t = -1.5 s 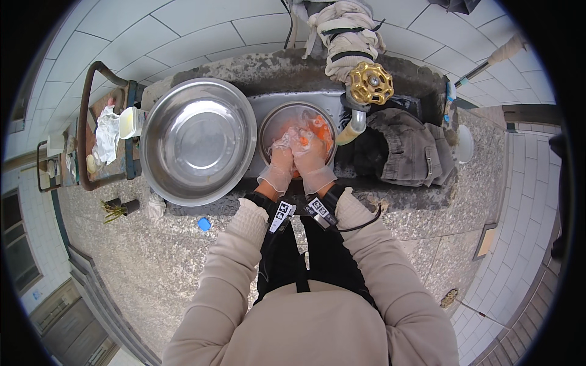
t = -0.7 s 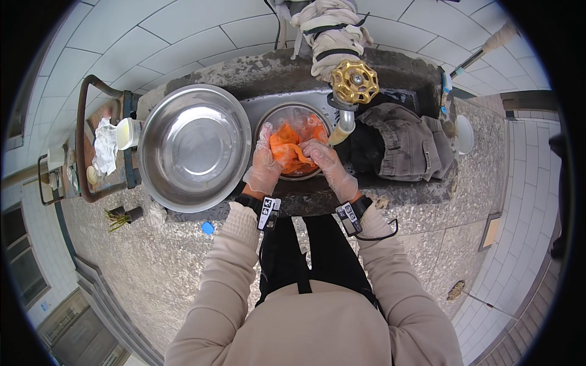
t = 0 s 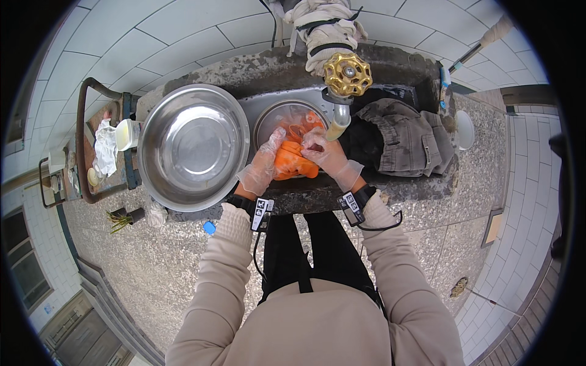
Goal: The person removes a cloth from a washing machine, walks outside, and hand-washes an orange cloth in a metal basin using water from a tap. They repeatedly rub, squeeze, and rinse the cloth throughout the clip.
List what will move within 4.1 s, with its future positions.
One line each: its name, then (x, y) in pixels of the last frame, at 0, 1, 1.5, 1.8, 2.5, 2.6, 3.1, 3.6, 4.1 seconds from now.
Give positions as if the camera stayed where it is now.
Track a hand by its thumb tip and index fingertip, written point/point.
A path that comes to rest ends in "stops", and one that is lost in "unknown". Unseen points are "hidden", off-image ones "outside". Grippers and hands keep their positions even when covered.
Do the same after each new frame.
orange cloth: (294, 156) (300, 154) (295, 150) (296, 145) (299, 135) (297, 143) (293, 149) (292, 151) (295, 139)
left hand: (280, 134)/(294, 135) (285, 136)/(297, 140) (284, 147)/(288, 141) (285, 136)/(288, 130) (288, 141)/(300, 138) (287, 141)/(300, 136) (283, 143)/(285, 134) (286, 147)/(290, 142) (286, 134)/(295, 135)
right hand: (302, 151)/(306, 146) (323, 136)/(321, 127) (309, 133)/(302, 124) (297, 136)/(304, 130) (295, 129)/(297, 134) (311, 121)/(305, 124) (301, 138)/(298, 134) (308, 128)/(298, 125) (284, 127)/(287, 136)

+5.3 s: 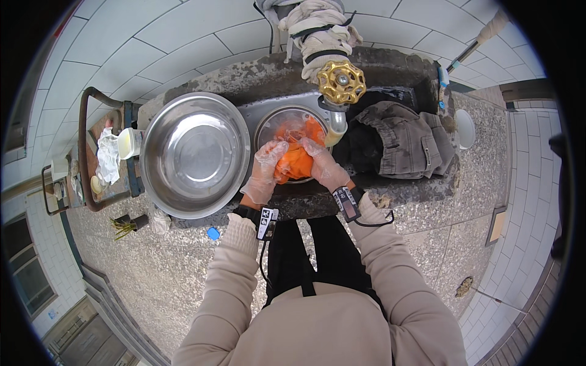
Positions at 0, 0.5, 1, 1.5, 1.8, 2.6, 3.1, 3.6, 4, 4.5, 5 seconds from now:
orange cloth: (297, 154) (302, 139) (292, 153) (290, 152) (297, 142) (294, 155) (298, 144) (297, 141) (288, 152) (302, 153) (297, 155)
left hand: (281, 146)/(286, 147) (281, 144)/(291, 144) (275, 141)/(284, 138) (271, 140)/(282, 143) (282, 140)/(290, 145) (276, 136)/(287, 137) (278, 143)/(287, 142) (280, 142)/(290, 140) (278, 128)/(290, 134) (293, 160)/(295, 155) (277, 156)/(281, 159)
right hand: (306, 137)/(295, 136) (282, 137)/(284, 142) (307, 127)/(296, 130) (297, 136)/(293, 134) (279, 144)/(281, 147) (296, 140)/(287, 140) (278, 153)/(286, 150) (281, 140)/(281, 143) (282, 152)/(289, 136) (311, 141)/(300, 148) (307, 145)/(302, 142)

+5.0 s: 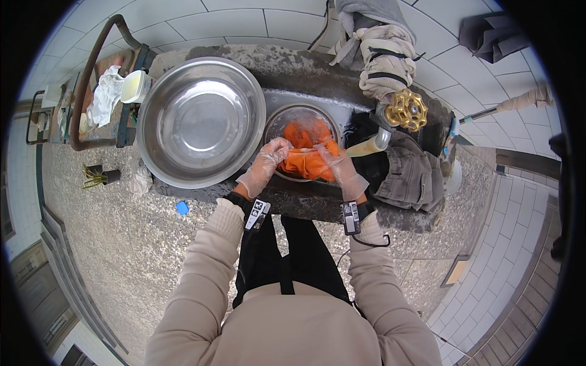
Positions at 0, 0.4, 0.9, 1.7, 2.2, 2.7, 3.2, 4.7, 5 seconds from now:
orange cloth: (308, 154) (307, 141) (308, 141) (304, 152) (304, 147) (303, 148) (302, 143) (312, 140) (307, 143)
left hand: (289, 149)/(291, 152) (294, 134)/(303, 141) (296, 133)/(305, 135) (288, 146)/(294, 146) (299, 159)/(302, 151) (295, 145)/(298, 149) (291, 133)/(300, 137) (299, 141)/(306, 142) (296, 133)/(305, 138)
right hand: (320, 147)/(315, 143) (294, 140)/(302, 143) (294, 137)/(301, 139) (321, 140)/(317, 131) (315, 141)/(320, 135) (327, 137)/(326, 135) (291, 141)/(296, 143) (305, 134)/(311, 133) (310, 134)/(316, 133)

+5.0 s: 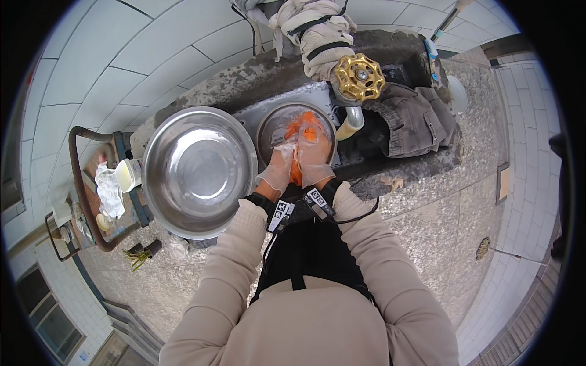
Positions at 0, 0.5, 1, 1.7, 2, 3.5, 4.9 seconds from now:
orange cloth: (300, 142) (300, 150) (302, 144) (305, 134) (302, 142) (289, 158) (296, 151)
left hand: (285, 139)/(296, 139) (287, 136)/(297, 133) (291, 141)/(305, 138) (294, 145)/(303, 141) (289, 142)/(301, 142) (263, 138)/(276, 135) (284, 146)/(279, 125)
right hand: (298, 132)/(304, 128) (305, 133)/(310, 126) (296, 126)/(297, 134) (289, 133)/(297, 135) (293, 127)/(295, 134) (305, 137)/(293, 137) (296, 135)/(292, 132)

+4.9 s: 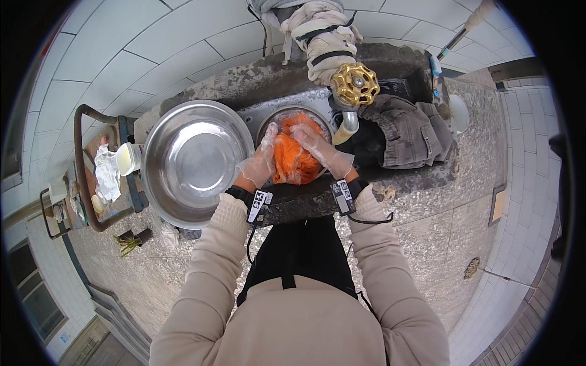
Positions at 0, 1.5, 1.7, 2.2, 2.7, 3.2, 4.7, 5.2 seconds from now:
orange cloth: (294, 153) (296, 146) (297, 149) (297, 147) (301, 133) (297, 133) (304, 132) (292, 142)
left hand: (283, 146)/(280, 126) (291, 139)/(302, 134) (283, 133)/(298, 132) (284, 131)/(294, 128) (297, 144)/(309, 140) (293, 141)/(300, 136) (292, 133)/(306, 135) (278, 132)/(280, 121)
right hand: (295, 137)/(292, 134) (303, 123)/(297, 129) (310, 131)/(301, 133) (311, 132)/(312, 133) (291, 133)/(296, 142) (299, 128)/(298, 138) (294, 128)/(301, 133) (313, 126)/(312, 120)

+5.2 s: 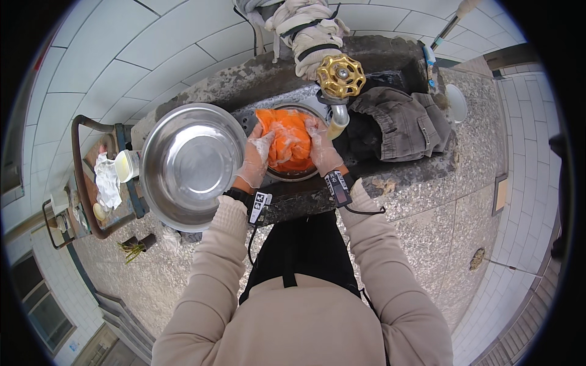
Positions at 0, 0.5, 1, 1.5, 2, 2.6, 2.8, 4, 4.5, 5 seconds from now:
orange cloth: (287, 140) (292, 141) (293, 142) (295, 150) (294, 133) (294, 133) (296, 146) (293, 145) stops
left hand: (272, 131)/(274, 120) (291, 143)/(291, 136) (301, 153)/(301, 140) (286, 147)/(295, 143) (284, 134)/(294, 130) (284, 135)/(298, 133) (279, 134)/(291, 134) (285, 145)/(285, 145) (279, 147)/(280, 146) (285, 147)/(286, 145)
right hand: (308, 123)/(307, 117) (278, 132)/(287, 136) (295, 126)/(291, 128) (307, 127)/(297, 129) (282, 136)/(291, 135) (285, 132)/(290, 138) (302, 123)/(293, 123) (298, 145)/(295, 140) (302, 141)/(300, 139) (296, 148)/(295, 142)

